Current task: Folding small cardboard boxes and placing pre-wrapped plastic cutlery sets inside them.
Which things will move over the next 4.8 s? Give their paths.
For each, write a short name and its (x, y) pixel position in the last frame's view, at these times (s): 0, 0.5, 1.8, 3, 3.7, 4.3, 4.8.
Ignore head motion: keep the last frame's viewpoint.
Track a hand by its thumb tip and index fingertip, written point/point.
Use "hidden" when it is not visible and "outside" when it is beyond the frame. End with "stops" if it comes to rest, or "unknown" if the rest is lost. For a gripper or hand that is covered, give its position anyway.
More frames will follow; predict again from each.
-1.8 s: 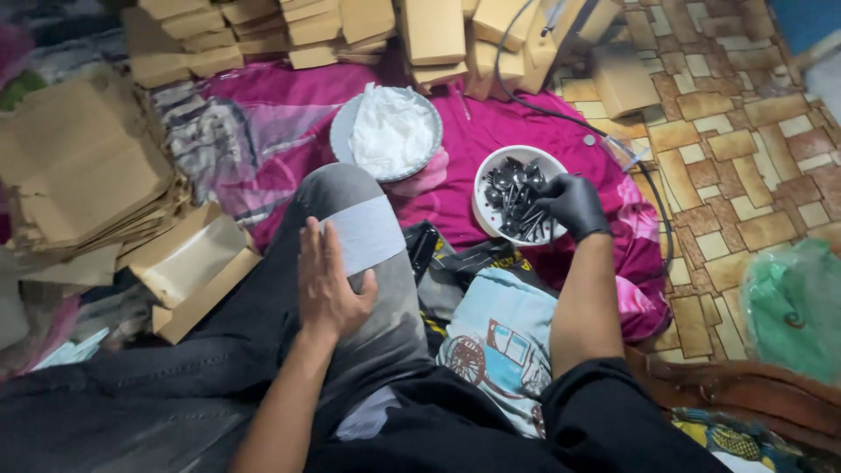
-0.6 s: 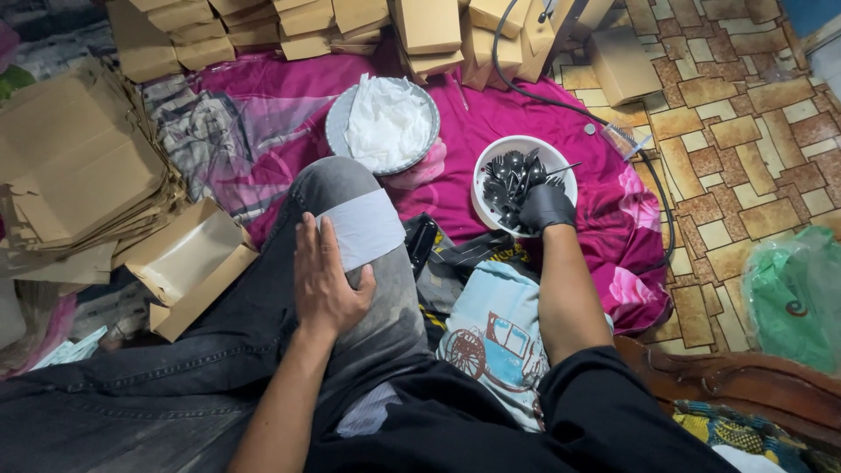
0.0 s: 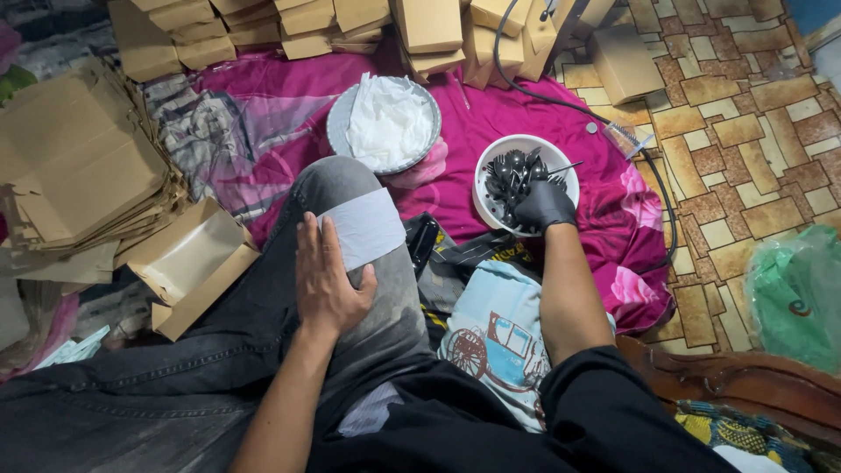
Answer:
white paper napkin: (364, 227) (364, 227) (354, 232) (352, 233) (354, 232) (348, 234) (356, 233)
black plastic spork: hidden (488, 147) (369, 230) stops
left hand: (371, 271)/(328, 218) (373, 270)/(329, 217) (331, 245)/(316, 247) (328, 249)/(305, 244) (329, 249)/(308, 236) (326, 248)/(309, 232) (333, 238)/(317, 226)
right hand: (519, 211)/(523, 203) (503, 160)/(492, 155) (388, 225)/(390, 220) stops

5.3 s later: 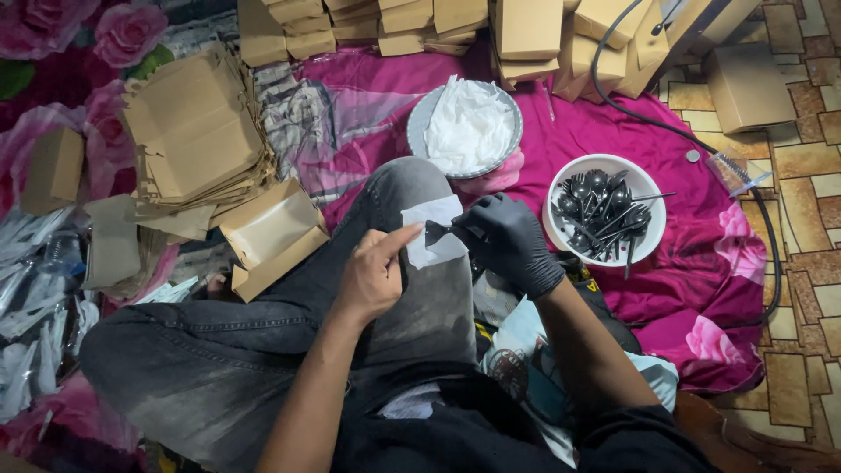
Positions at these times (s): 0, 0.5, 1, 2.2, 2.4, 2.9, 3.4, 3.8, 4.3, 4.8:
white paper napkin: (434, 231) (439, 230) (442, 228) (443, 226) (446, 226) (446, 223) (438, 221) (435, 217) (433, 213) (430, 212)
black plastic spork: (445, 231) (445, 233) (447, 232) (445, 227) (448, 227) (443, 226) (435, 223) (430, 220) (425, 217) hidden
left hand: (391, 258)/(420, 227) (398, 240)/(400, 227) (405, 255)/(422, 242) (415, 249)/(430, 235) (412, 248)/(429, 233) (407, 244)/(422, 230) (396, 238)/(418, 224) (397, 234)/(417, 218) (405, 233)/(400, 207) (406, 224)/(409, 200)
right hand: (458, 232)/(460, 226) (459, 231)/(461, 229) (459, 230)/(462, 228) (480, 208)/(479, 210) (471, 208)/(481, 212) (489, 209)/(493, 202) (492, 236)/(490, 196) (476, 232)/(477, 195) (475, 214)/(480, 199) (474, 213)/(480, 202)

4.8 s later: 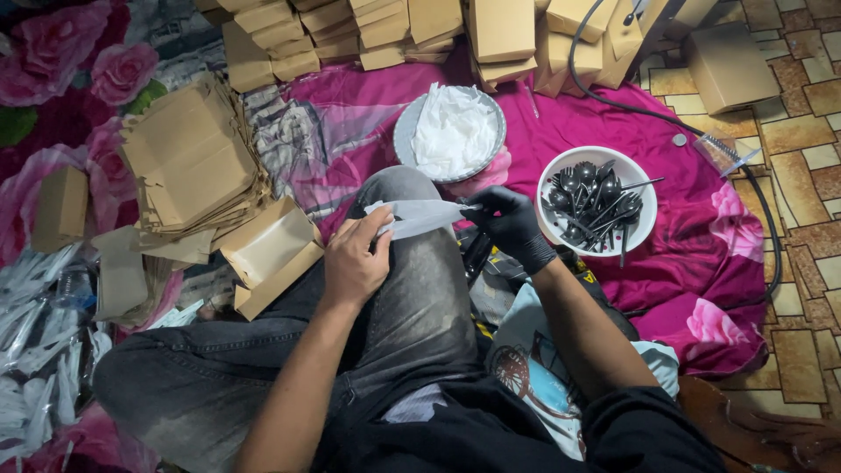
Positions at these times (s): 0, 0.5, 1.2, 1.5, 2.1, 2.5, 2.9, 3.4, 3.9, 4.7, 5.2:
white paper napkin: (417, 217) (415, 217) (415, 222) (417, 224) (416, 222) (416, 225) (419, 227) (419, 225) (419, 227) (399, 237) (286, 238)
left hand: (393, 231)/(392, 207) (389, 231)/(348, 193) (385, 227)/(374, 215) (386, 231)/(378, 211) (387, 228)/(374, 197) (384, 228)/(373, 219) (383, 233)/(384, 217) (381, 236)/(389, 220) (395, 255)/(391, 223) (359, 248)/(365, 232) (231, 264)/(236, 244)
right hand: (462, 213)/(466, 202) (461, 214)/(465, 205) (459, 217)/(463, 202) (456, 217)/(460, 201) (457, 221)/(458, 203) (459, 223)/(459, 207) (461, 225)/(461, 210) (466, 228)/(460, 213) (465, 228)/(459, 213) (444, 245)/(441, 229) (348, 231)/(342, 217)

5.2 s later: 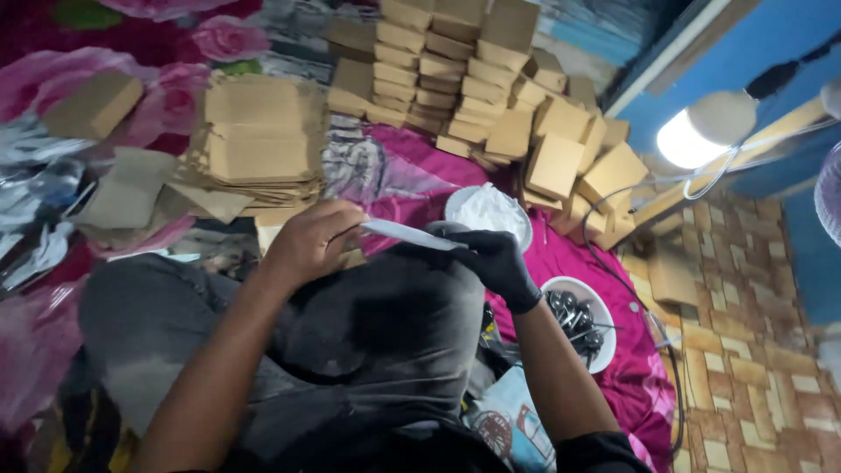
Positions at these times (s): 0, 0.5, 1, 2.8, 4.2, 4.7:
white paper napkin: (407, 234) (317, 202) (289, 177) (303, 197) (331, 138) (352, 117)
clear plastic sleeve: hidden hidden hidden hidden (111, 332) (49, 314)
left hand: (363, 232)/(369, 218) (267, 202)/(270, 193) (239, 171)/(239, 159) (267, 208)/(275, 198) (95, 333)/(89, 326) outside
right hand: (453, 252)/(451, 239) (383, 203)/(382, 213) (345, 200)/(351, 192) (354, 221)/(347, 211) (366, 167)/(366, 163) (392, 146)/(389, 142)

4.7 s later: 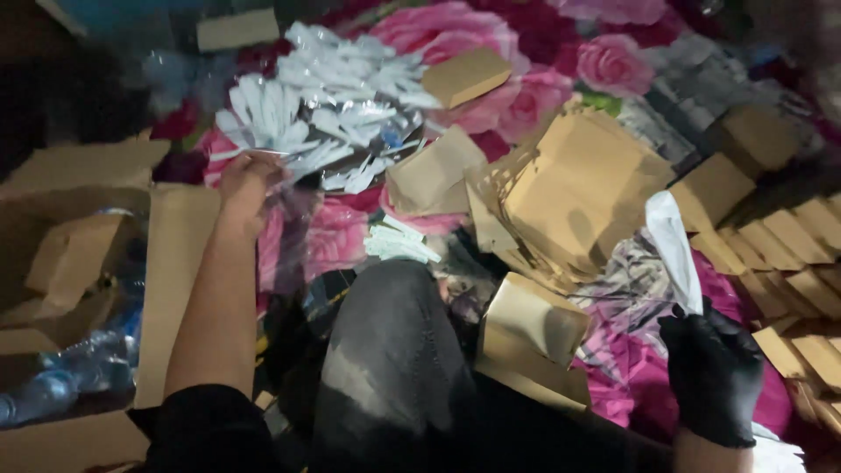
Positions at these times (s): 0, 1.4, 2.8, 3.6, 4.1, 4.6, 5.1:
white paper napkin: (674, 252) (675, 288) (619, 298) (604, 303) (598, 307) (590, 321) (578, 320)
clear plastic sleeve: (282, 210) (530, 211) (547, 267) (546, 278) (547, 288) (552, 316) (559, 320)
left hand: (269, 168)/(272, 158) (545, 196)/(540, 193) (551, 255)/(547, 256) (547, 272)/(539, 274) (551, 283)/(549, 291) (561, 319)/(563, 319) (572, 327)/(576, 324)
right hand: (693, 326)/(692, 315) (693, 354)/(717, 350) (676, 349)/(685, 349) (660, 344)/(664, 343) (654, 348)/(656, 347) (635, 340)/(639, 330) (621, 325)/(633, 314)

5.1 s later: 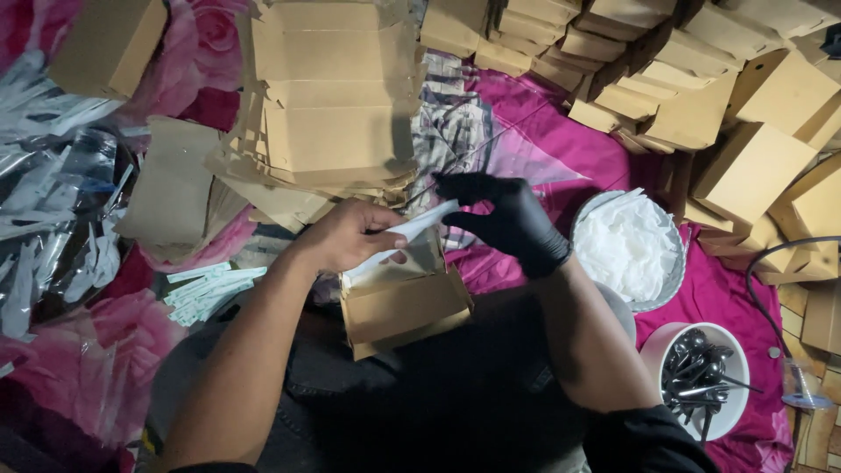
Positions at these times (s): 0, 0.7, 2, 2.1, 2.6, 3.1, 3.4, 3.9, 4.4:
white paper napkin: (402, 236) (397, 236) (355, 252) (334, 213) (57, 165) (47, 177) (93, 171) (122, 155) (119, 151)
clear plastic sleeve: (392, 243) (394, 239) (357, 250) (337, 213) (67, 162) (56, 174) (103, 169) (128, 153) (126, 148)
left hand: (403, 246)/(409, 235) (400, 239)/(406, 231) (387, 233)/(385, 199) (326, 240)/(330, 175) (49, 173)/(60, 144) (38, 184)/(56, 162) (83, 170)/(91, 160) (112, 154)/(113, 139) (113, 150)/(114, 131)
right hand: (440, 215)/(442, 197) (451, 211)/(444, 202) (420, 214)/(425, 205) (394, 187)/(401, 179) (255, 192)/(239, 144) (270, 285)/(258, 275) (267, 286)/(253, 273) (284, 275)/(271, 254) (292, 266)/(280, 239)

